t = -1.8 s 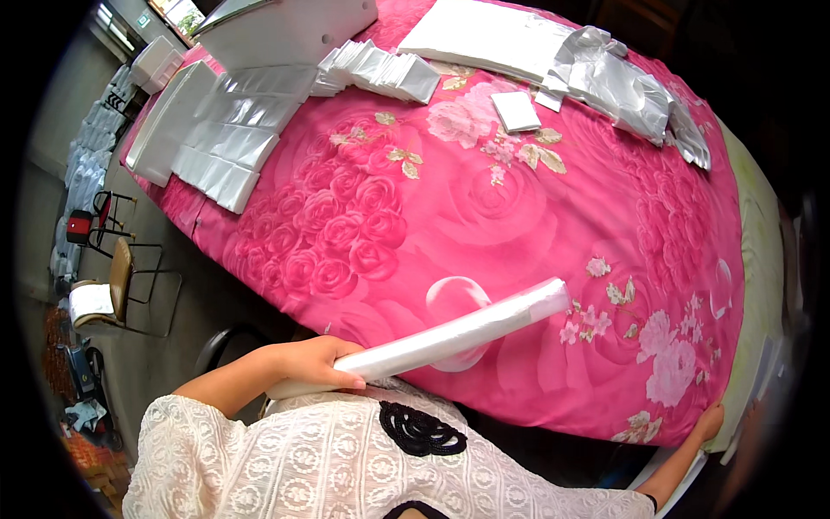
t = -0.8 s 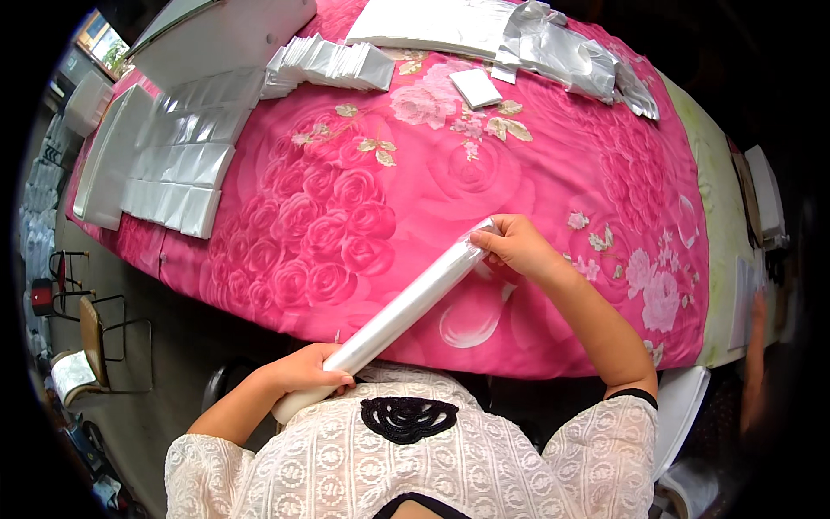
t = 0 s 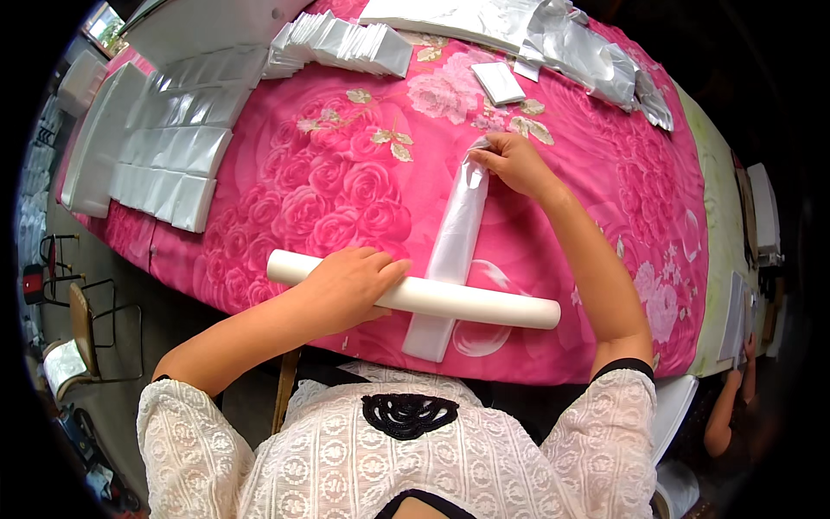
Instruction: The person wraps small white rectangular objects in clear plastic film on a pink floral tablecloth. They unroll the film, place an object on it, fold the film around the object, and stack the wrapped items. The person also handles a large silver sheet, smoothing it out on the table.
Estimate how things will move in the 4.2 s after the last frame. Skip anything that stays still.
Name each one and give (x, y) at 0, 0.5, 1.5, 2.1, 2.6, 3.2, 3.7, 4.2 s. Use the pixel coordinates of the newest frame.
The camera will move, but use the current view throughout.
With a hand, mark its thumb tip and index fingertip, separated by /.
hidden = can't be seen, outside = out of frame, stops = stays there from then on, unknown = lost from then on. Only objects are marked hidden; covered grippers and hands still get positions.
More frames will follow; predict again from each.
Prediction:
white plastic pipe: (415, 295) (425, 273) (455, 253) (455, 221) (455, 221) (455, 221) (460, 191) (466, 168)
left hand: (393, 313)/(407, 270) (431, 385)/(464, 328) (422, 371)/(456, 332) (427, 362)/(459, 333) (415, 373)/(440, 350) (408, 352)/(434, 328) (403, 363)/(439, 339) (412, 357)/(441, 341)
right hand: (475, 157)/(475, 160) (487, 136)/(489, 130) (493, 277)/(481, 241) (448, 152)/(457, 151) (463, 331)/(450, 307) (459, 309)/(447, 290) (500, 212)/(489, 184) (461, 324)/(437, 298)

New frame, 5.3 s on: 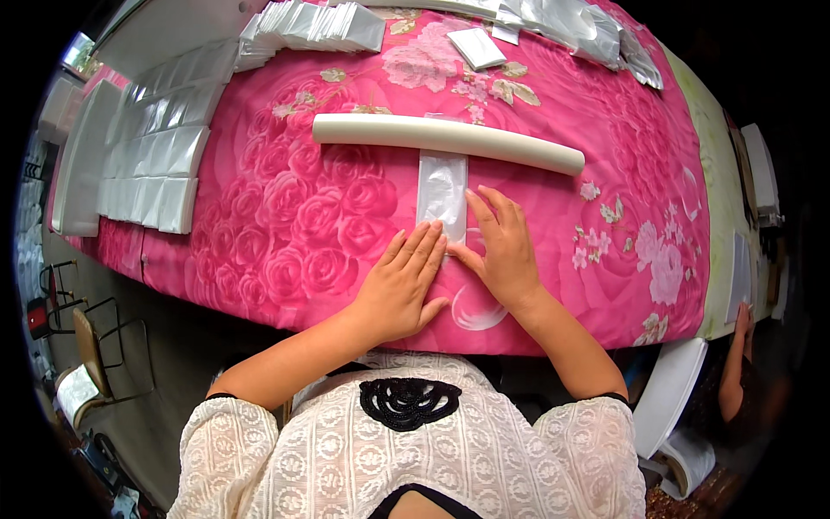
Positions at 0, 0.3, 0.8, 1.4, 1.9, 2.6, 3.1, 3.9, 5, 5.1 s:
folded white plastic strip: (442, 192) (442, 193) (441, 192) (441, 274) (441, 253) (446, 238) (447, 237) (332, 310) (487, 49) (487, 49)
left hand: (442, 299)/(440, 237) (420, 263)/(429, 245) (421, 256)/(426, 245) (412, 326)/(432, 301) (416, 280)/(421, 254) (466, 285)/(450, 214) (473, 293)/(446, 204) (338, 353)/(346, 348) (307, 282)/(303, 248) (305, 277)/(301, 240)
right hand: (458, 244)/(468, 202) (460, 241)/(449, 206) (478, 228)/(453, 203) (464, 311)/(452, 299) (459, 267)/(463, 272) (459, 238)/(463, 258) (455, 263)/(470, 265) (316, 350)/(307, 300) (508, 36)/(521, 22) (505, 39)/(512, 26)

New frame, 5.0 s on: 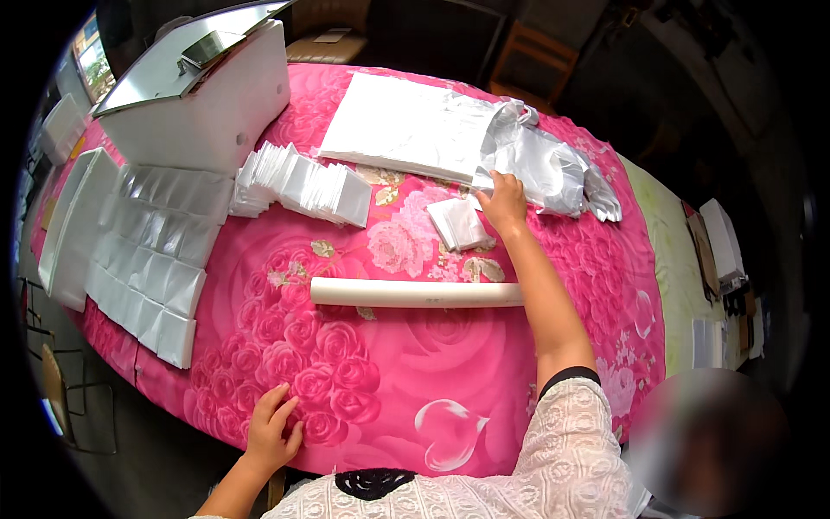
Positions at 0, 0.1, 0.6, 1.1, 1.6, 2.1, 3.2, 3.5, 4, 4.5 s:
silvery white plastic apron sheet: (421, 126) (421, 126) (449, 137) (435, 137) (436, 138) (431, 136) (433, 133) (434, 129) (440, 126) (467, 132)
left hand: (299, 426)/(296, 402) (297, 421)/(294, 394) (294, 420)/(295, 396) (297, 422)/(299, 397) (301, 422)/(302, 396) (303, 421)/(303, 395) (306, 421)/(306, 395) (307, 421)/(307, 394) (291, 398)/(288, 369) (391, 132)/(353, 121)
right hand: (479, 194)/(492, 178) (476, 196)/(484, 181) (577, 142)/(587, 148) (341, 159)/(343, 147) (343, 150)/(343, 147) (330, 147)/(351, 148) (345, 144)/(351, 144) (354, 138)/(355, 141) (389, 112)/(387, 113) (388, 75)/(386, 78)

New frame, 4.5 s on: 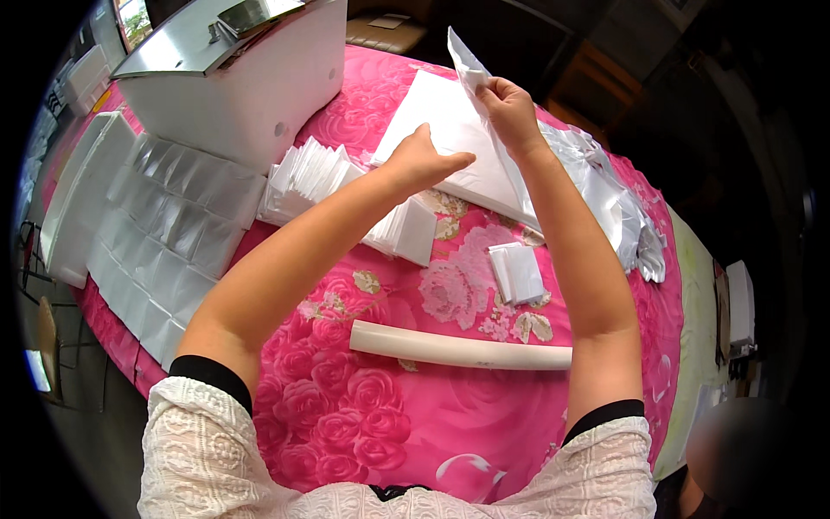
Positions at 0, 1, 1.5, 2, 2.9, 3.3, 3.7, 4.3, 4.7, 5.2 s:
white plastic pipe: (469, 353) (469, 353) (467, 338) (469, 305) (479, 323) (485, 334) stops
silvery white plastic apron sheet: (545, 169) (628, 163) (783, 248) (795, 331) (642, 423) (608, 383) (719, 293) (489, 431) (445, 423) (431, 413)
left hand: (470, 158)/(422, 130) (506, 319)/(532, 282) (471, 358)/(498, 326) (466, 318)/(487, 285) unknown
right hand: (473, 85)/(469, 88) (672, 145)/(667, 143) unknown

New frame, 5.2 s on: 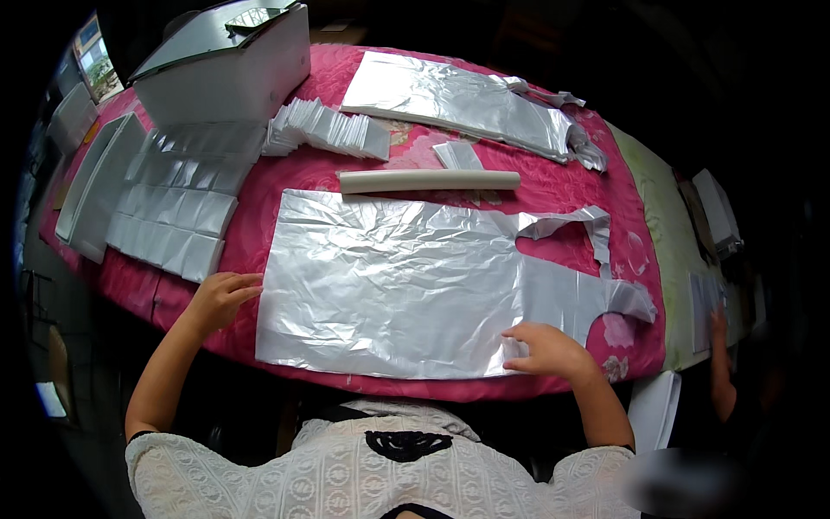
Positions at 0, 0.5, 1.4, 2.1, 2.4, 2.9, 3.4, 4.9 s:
silvery white plastic apron sheet: (418, 283) (418, 283) (451, 297) (456, 296) (460, 294) (463, 291) (454, 299) (462, 289)
left hand: (250, 296)/(261, 288) (295, 225)/(267, 207) (262, 217)/(259, 217) (431, 276)/(442, 253) stops
right hand: (508, 358)/(503, 326) (466, 182)/(460, 165) (586, 224)/(581, 216) (538, 213)/(538, 212) (618, 193)/(616, 186) (512, 272)/(498, 242) (590, 239)/(588, 234) (555, 235)/(560, 231)

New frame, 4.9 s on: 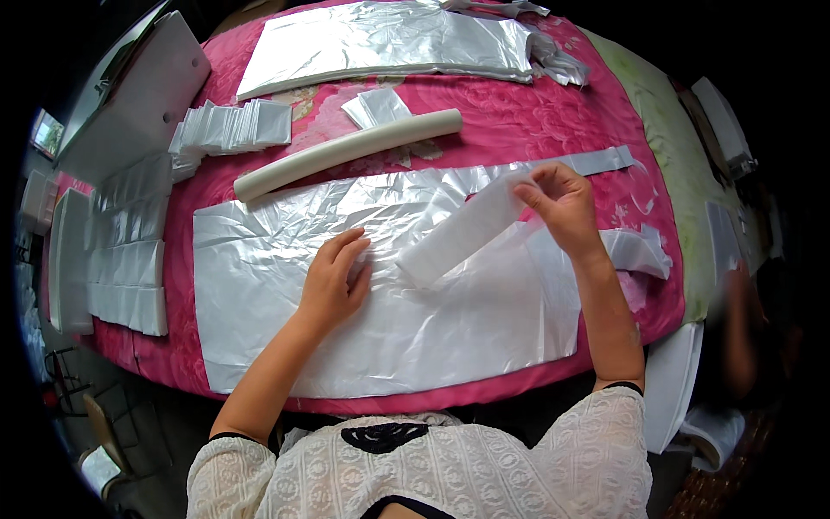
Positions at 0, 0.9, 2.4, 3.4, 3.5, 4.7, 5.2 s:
white plastic pipe: (346, 148) (346, 148) (346, 148) (293, 344) (292, 344) (426, 303) (588, 235)
silvery white plastic apron sheet: (396, 288) (416, 285) (397, 284) (368, 285) (368, 285) (383, 284) (401, 283)
left hand: (363, 269)/(366, 242) (358, 272)/(364, 244) (363, 266)/(366, 243) (242, 268)/(216, 238) (240, 268)/(216, 238) (212, 227)/(210, 228) (200, 229)/(195, 234)
right hand: (517, 190)/(524, 182) (605, 150)/(618, 134) (635, 232)/(644, 215) (281, 337)/(262, 280) (278, 342)/(263, 284) (409, 291)/(419, 225) (582, 209)/(604, 174)

